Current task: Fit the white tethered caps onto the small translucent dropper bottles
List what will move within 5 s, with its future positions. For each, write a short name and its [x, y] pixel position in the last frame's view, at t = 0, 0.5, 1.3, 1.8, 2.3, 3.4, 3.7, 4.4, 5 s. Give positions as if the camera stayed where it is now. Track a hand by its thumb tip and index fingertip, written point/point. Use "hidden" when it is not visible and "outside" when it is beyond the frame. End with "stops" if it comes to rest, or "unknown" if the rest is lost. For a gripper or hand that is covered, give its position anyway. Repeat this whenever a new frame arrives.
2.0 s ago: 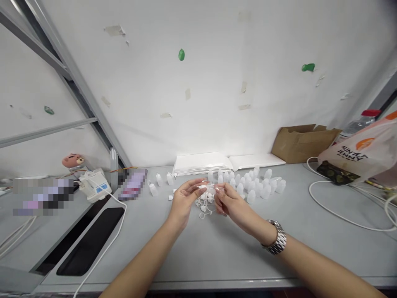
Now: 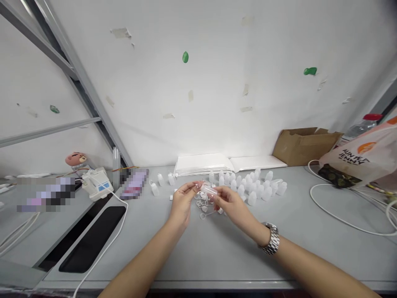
small translucent dropper bottle: [210, 192] [209, 195] [209, 195] [207, 192] [199, 190] [201, 192] stops
white tethered cap: [202, 187] [203, 188] [203, 187] [198, 182] [204, 185] [207, 189] [209, 189] stops
left hand: [201, 185]/[201, 184] [202, 185]/[203, 184] [201, 182]/[204, 184] [204, 185]/[205, 180] [208, 189]/[209, 181] [204, 192]/[209, 180] [204, 194]/[210, 183] [204, 194]/[212, 183] [201, 194]/[213, 186]
right hand: [210, 193]/[211, 195] [212, 192]/[211, 206] [215, 188]/[206, 204] [213, 189]/[213, 200] [224, 181]/[221, 181] [221, 187]/[217, 184] [220, 189]/[212, 186] [219, 191]/[210, 188] [220, 192]/[210, 191]

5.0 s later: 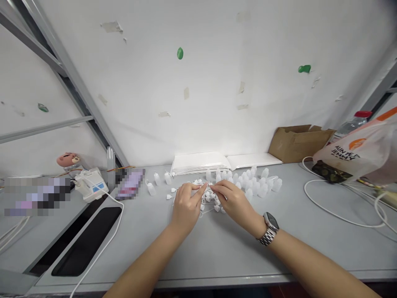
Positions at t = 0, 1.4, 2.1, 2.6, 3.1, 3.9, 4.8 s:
left hand: [198, 193]/[209, 184] [205, 192]/[201, 178] [205, 192]/[201, 178] [205, 192]/[203, 178] [205, 193]/[203, 179] [203, 192]/[202, 178] [202, 194]/[207, 183]
right hand: [217, 190]/[207, 189] [218, 182]/[214, 180] [217, 183]/[216, 182] [219, 181]/[217, 182] [218, 182]/[219, 183] [215, 185]/[216, 188] [214, 187]/[215, 192]

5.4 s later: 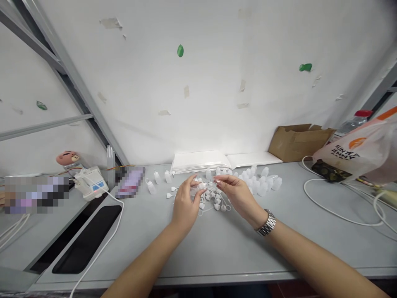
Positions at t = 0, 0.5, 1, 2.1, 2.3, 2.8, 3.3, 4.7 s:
small translucent dropper bottle: [195, 188] [195, 188] [195, 188] [201, 193] [201, 193] [202, 193] [202, 193] [189, 169]
white tethered cap: [202, 185] [202, 184] [202, 185] [209, 189] [209, 190] [209, 190] [210, 190] [190, 163]
left hand: [201, 189]/[197, 175] [200, 187]/[194, 174] [201, 187]/[195, 174] [212, 193]/[212, 185] [212, 194]/[211, 185] [212, 193]/[212, 185] [212, 194]/[211, 187] [174, 172]/[170, 169]
right hand: [216, 181]/[214, 179] [217, 180]/[215, 179] [214, 182]/[210, 182] [219, 181]/[221, 185] [218, 181]/[220, 187] [216, 181]/[218, 187] [215, 182]/[219, 188] [188, 160]/[189, 164]

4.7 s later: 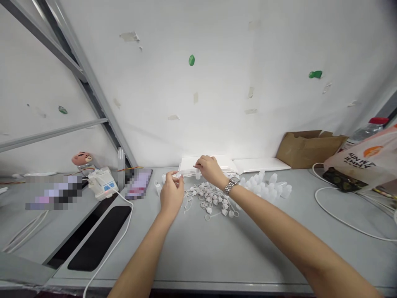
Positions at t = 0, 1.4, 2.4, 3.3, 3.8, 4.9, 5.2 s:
small translucent dropper bottle: hidden [213, 175] [223, 185] [215, 196] stops
white tethered cap: hidden hidden [202, 190] [203, 183] [210, 189] stops
left hand: [183, 176]/[178, 172] [201, 193]/[205, 191] [199, 192]/[203, 194] [201, 182]/[198, 182] [209, 188]/[209, 184] [211, 188]/[212, 185] [210, 186]/[214, 186]
right hand: [196, 164]/[197, 168] [211, 177]/[211, 176] [222, 187]/[222, 187] [216, 198]/[212, 198] [216, 197]/[213, 196] [218, 198]/[212, 197] [217, 201]/[215, 197]

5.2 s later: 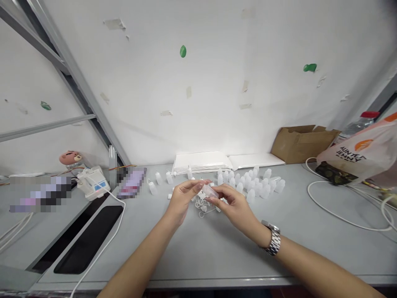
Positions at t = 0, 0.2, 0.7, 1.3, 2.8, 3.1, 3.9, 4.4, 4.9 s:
white tethered cap: hidden hidden hidden hidden [192, 195] [194, 185] [199, 189] [202, 189] [203, 187]
left hand: [202, 183]/[207, 183] [203, 183]/[207, 183] [204, 185]/[209, 184] [202, 184]/[212, 182] [193, 196]/[196, 195] [195, 186]/[195, 186] [200, 191]/[201, 184] [201, 191]/[202, 185] [202, 186]/[201, 181]
right hand: [209, 198]/[207, 194] [210, 197]/[208, 191] [209, 198]/[207, 200] [216, 190]/[215, 204] [218, 187]/[214, 195] [217, 187]/[212, 196] [209, 195]/[206, 198] [212, 190]/[213, 203] [216, 186]/[222, 206]

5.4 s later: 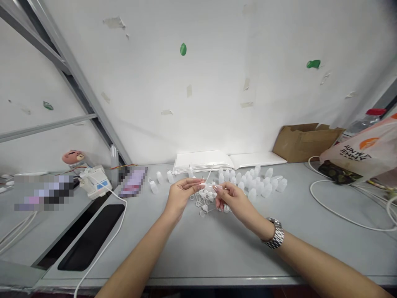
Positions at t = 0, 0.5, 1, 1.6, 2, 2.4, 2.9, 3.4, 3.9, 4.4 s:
left hand: [204, 186]/[201, 181] [201, 183]/[200, 180] [199, 179]/[199, 175] [197, 179]/[200, 176] [196, 178]/[197, 173] [196, 179]/[196, 179] [197, 182]/[198, 183] stops
right hand: [215, 186]/[217, 193] [213, 191]/[214, 189] [216, 183]/[216, 201] stops

